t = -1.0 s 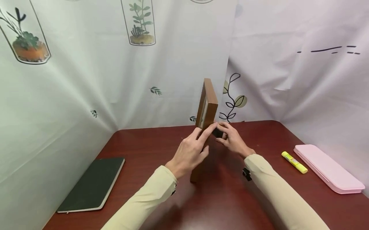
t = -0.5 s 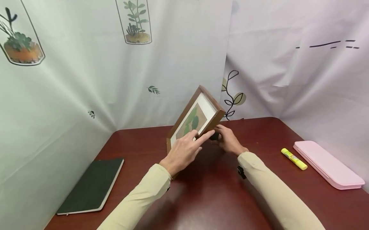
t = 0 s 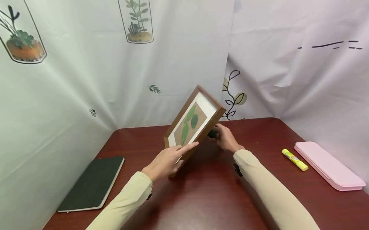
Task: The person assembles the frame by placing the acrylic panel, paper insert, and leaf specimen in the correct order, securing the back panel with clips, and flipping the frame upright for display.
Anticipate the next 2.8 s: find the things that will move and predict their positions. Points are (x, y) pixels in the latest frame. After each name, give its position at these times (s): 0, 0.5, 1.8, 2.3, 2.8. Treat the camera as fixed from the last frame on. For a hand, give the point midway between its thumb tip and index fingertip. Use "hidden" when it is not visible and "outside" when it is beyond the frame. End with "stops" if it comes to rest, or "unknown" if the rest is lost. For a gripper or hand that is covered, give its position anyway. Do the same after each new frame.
left hand: (187, 154) (188, 154) (180, 140) (162, 139) (162, 140)
right hand: (206, 134) (208, 135) (215, 116) (217, 115) (217, 123)

